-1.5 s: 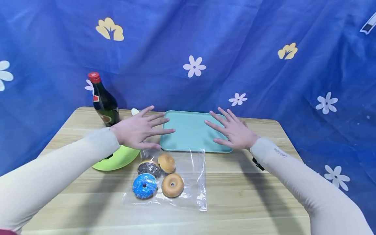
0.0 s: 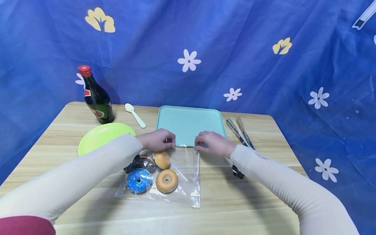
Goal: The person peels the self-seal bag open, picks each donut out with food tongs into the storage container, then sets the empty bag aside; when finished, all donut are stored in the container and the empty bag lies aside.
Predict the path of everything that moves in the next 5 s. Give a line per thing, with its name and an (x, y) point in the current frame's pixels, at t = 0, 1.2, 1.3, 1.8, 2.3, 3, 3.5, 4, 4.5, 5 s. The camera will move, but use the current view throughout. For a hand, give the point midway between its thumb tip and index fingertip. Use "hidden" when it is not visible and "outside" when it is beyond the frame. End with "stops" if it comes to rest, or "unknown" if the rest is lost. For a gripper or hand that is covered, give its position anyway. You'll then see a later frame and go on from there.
right hand: (186, 148) (188, 142) (190, 143) (189, 143) (184, 154) (193, 156) (193, 156) (190, 162) (188, 166) (194, 165)

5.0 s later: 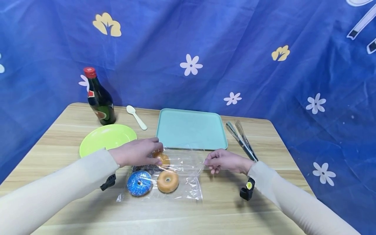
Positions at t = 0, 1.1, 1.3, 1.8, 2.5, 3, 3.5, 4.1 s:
left hand: (151, 160) (151, 161) (151, 161) (151, 161) (151, 162) (151, 162) (161, 160) (168, 170)
right hand: (195, 166) (188, 182) (189, 182) (200, 184) (199, 169) (192, 170) (189, 173) (189, 173)

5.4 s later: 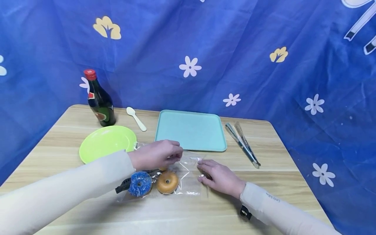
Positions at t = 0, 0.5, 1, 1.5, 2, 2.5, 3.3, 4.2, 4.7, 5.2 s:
metal food tongs: (243, 144) (243, 144) (243, 144) (243, 144) (242, 143) (241, 142) (245, 142) (235, 169) (212, 173) (202, 174)
right hand: (188, 173) (188, 172) (193, 167) (205, 163) (234, 142) (234, 142) (239, 145) (227, 172) (206, 175) (197, 175)

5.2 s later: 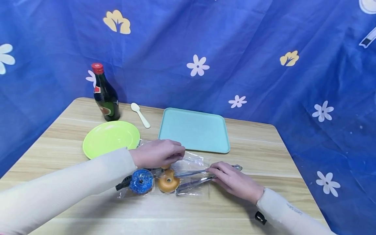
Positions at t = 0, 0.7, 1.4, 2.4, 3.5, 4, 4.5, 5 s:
metal food tongs: (206, 176) (204, 176) (204, 174) (232, 178) (230, 142) (206, 130) (198, 128) (199, 130)
blue frosted donut: (169, 181) (167, 180) (170, 178) (197, 176) (202, 125) (183, 115) (177, 115) (178, 117)
right hand: (200, 176) (198, 176) (201, 174) (226, 181) (222, 146) (199, 133) (190, 131) (191, 133)

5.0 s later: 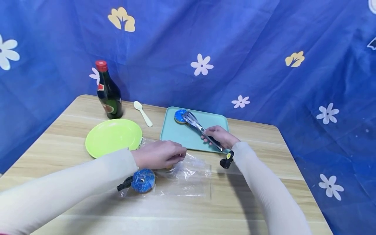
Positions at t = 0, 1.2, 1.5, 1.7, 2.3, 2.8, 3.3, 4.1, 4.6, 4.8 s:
metal food tongs: (202, 130) (235, 136) (240, 151) (243, 162) (237, 176) (219, 174) (201, 169) (195, 166) (195, 166) (199, 167)
right hand: (193, 133) (225, 141) (231, 155) (234, 164) (228, 180) (208, 176) (196, 172) (193, 171) (193, 172) (195, 174)

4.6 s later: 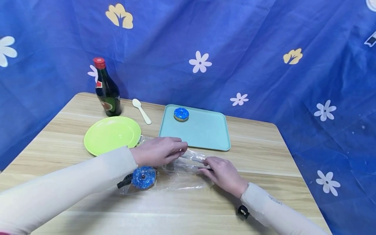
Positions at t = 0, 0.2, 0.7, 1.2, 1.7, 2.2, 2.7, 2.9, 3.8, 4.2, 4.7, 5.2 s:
metal food tongs: (194, 163) (197, 164) (209, 171) (228, 175) (247, 175) (253, 159) (238, 144) (233, 138) (232, 138) (236, 140) (242, 144) (244, 158)
chocolate sprinkled donut: hidden hidden (176, 165) (190, 166) (210, 164) (221, 142) (212, 125) (210, 120) stops
right hand: (192, 169) (194, 171) (203, 178) (218, 180) (238, 180) (245, 165) (225, 146) (221, 141) (219, 139) (224, 140) (229, 146) (237, 164)

